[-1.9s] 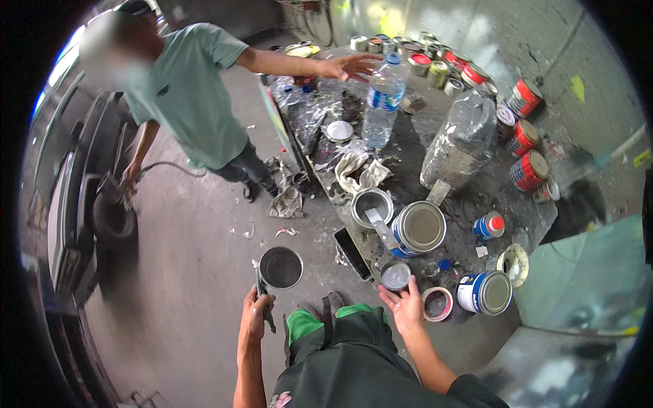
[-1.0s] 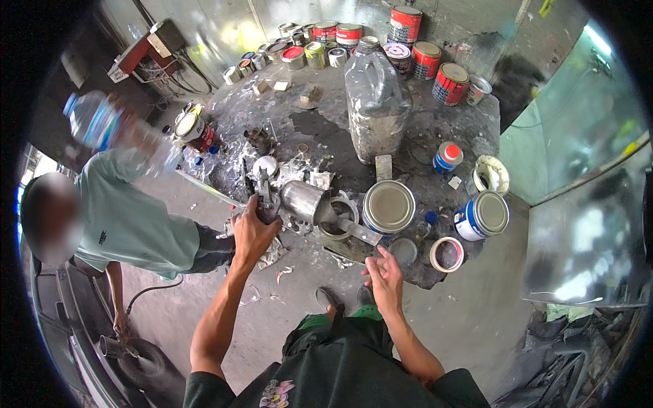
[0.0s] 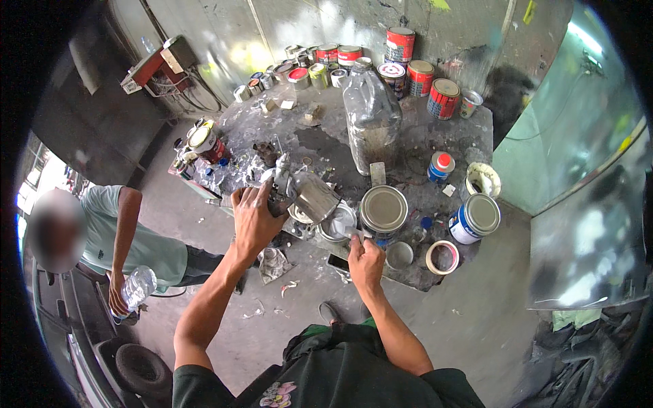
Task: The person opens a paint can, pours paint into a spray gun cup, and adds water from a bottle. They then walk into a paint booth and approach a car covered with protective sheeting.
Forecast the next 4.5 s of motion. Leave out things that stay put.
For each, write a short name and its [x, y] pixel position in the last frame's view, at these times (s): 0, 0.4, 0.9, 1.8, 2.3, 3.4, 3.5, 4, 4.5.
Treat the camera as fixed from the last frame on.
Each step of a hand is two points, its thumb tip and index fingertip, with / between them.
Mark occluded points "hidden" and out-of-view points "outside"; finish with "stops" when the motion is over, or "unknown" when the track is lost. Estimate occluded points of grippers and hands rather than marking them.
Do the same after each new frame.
metal spray gun with cup: [303, 195] [298, 189] [296, 179] [292, 166] [291, 155] [288, 139] [286, 139] [284, 138] [308, 185]
left hand: [285, 212]/[270, 178] [280, 206]/[264, 168] [277, 200]/[260, 159] [269, 184]/[251, 140] [267, 177]/[245, 130] [256, 166]/[235, 117] [257, 165]/[235, 113] [255, 164]/[232, 114] [285, 209]/[271, 184]
right hand: [353, 238]/[358, 250] [354, 229]/[362, 237] stops

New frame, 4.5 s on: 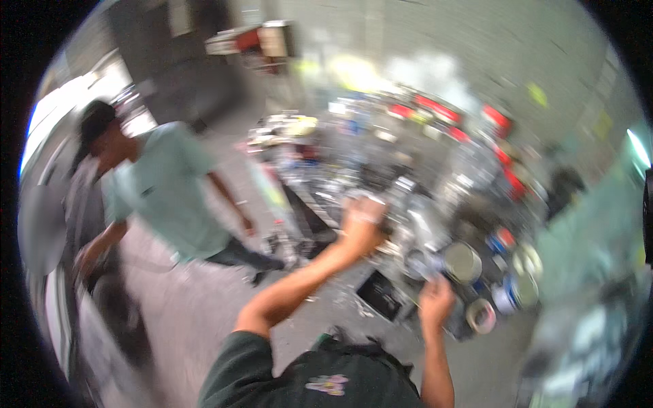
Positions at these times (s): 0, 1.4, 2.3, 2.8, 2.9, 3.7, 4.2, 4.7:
metal spray gun with cup: [416, 219] [397, 237] [394, 238] [394, 242] [394, 243] [393, 248] [382, 241] [395, 235]
blue and white paint can with stick: [459, 265] [459, 265] [459, 265] [456, 271] [456, 268] [361, 167] [321, 177] [324, 174]
round metal paint can lid: [462, 262] [463, 254] [491, 266] stops
left hand: [385, 231]/[386, 205] [378, 251]/[367, 224] [379, 255]/[366, 234] [375, 258]/[362, 228] [376, 260]/[362, 231] [384, 261]/[366, 238] [382, 257]/[364, 234] [381, 254]/[365, 229]
right hand: [433, 281]/[435, 277] [449, 267]/[469, 251] [494, 288]/[495, 282] [446, 281]/[474, 241] [447, 278]/[475, 240] [361, 170]/[379, 129] [317, 180]/[328, 151] [331, 150]/[352, 115]

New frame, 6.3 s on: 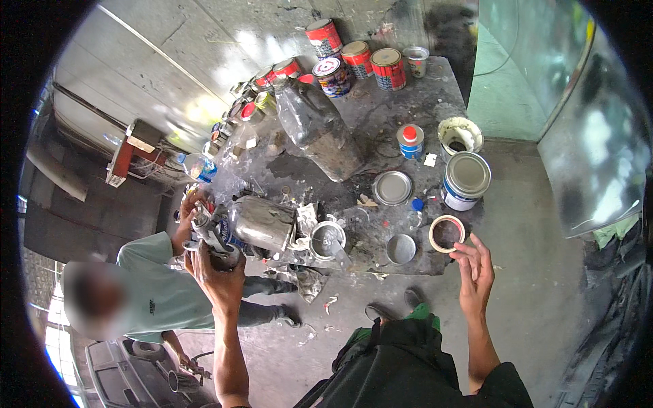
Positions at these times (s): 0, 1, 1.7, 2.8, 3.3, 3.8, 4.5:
metal spray gun with cup: [248, 224] [273, 241] [283, 246] [276, 276] [260, 287] [288, 265] [315, 258]
clear plastic water bottle with blue label: [202, 170] [202, 170] [202, 170] [202, 170] [177, 167] [288, 244] [372, 251]
left hand: [236, 253]/[206, 235] [272, 264]/[248, 257] [284, 263]/[271, 255] [281, 296]/[280, 293] [263, 307]/[262, 302] [280, 287]/[282, 277] [303, 281]/[302, 265]
right hand: [463, 257]/[472, 234] [462, 261]/[469, 241] [454, 265]/[458, 244] [215, 180]/[219, 133] [178, 171]/[181, 132] [329, 268]/[276, 205] [397, 284]/[338, 223]

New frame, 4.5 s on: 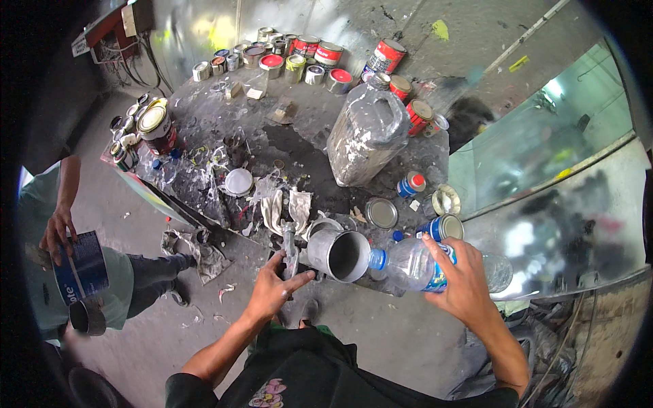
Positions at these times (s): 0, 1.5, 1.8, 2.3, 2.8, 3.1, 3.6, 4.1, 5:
metal spray gun with cup: [326, 254] [231, 269] [229, 270] [281, 309] [294, 310] [289, 313] [294, 314] [303, 309] [325, 256]
clear plastic water bottle with blue label: [434, 266] [314, 129] [309, 129] [309, 129] [309, 129] hidden hidden hidden hidden
left hand: [312, 275]/[298, 256] [230, 295]/[224, 281] [237, 296]/[233, 284] [298, 324]/[290, 321] [338, 389]/[308, 390] [328, 381]/[299, 385] [326, 383]/[298, 384] stops
right hand: [430, 294]/[427, 238] [296, 131]/[334, 110] [302, 225]/[323, 191] [302, 330]/[292, 318] [302, 328]/[296, 323] [294, 331]/[289, 326] [295, 331]/[292, 328] [306, 320]/[307, 318] [319, 275]/[321, 274]

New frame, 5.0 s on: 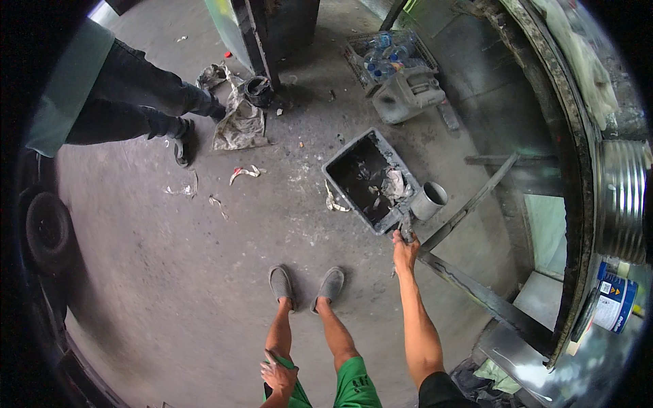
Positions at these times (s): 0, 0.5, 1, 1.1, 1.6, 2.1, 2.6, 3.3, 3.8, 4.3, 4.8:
metal spray gun with cup: [421, 208] [430, 203] [434, 200] [436, 200] [443, 196] [450, 195] [456, 192] [454, 194] [454, 210] stops
right hand: [396, 230]/[398, 230] [406, 226]/[403, 232] [412, 223]/[411, 229] [413, 223]/[413, 229] [421, 220]/[421, 223] [428, 221]/[428, 226] [433, 221]/[433, 225] [434, 222]/[430, 229] [430, 239]/[424, 245] stops

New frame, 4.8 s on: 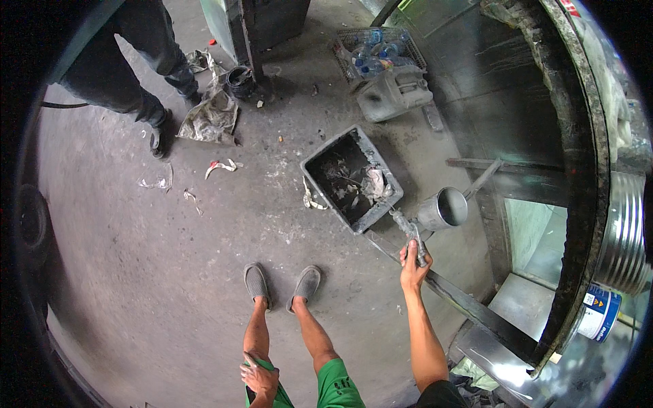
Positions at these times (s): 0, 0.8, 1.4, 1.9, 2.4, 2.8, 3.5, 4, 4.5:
metal spray gun with cup: [435, 213] [426, 222] [411, 199] [390, 190] [408, 179] [394, 189] [430, 372] [549, 343] hidden
left hand: [274, 373]/[240, 354] [274, 375]/[240, 354] [274, 373]/[240, 354] [282, 375]/[246, 358] [284, 372]/[247, 357] [275, 367]/[239, 349] outside/[329, 381] outside/[436, 384] unknown
right hand: [412, 241]/[404, 249] [402, 245]/[405, 243] [394, 228]/[401, 225] [396, 211]/[398, 208] [421, 206]/[426, 200] [375, 215]/[388, 216] outside outside unknown

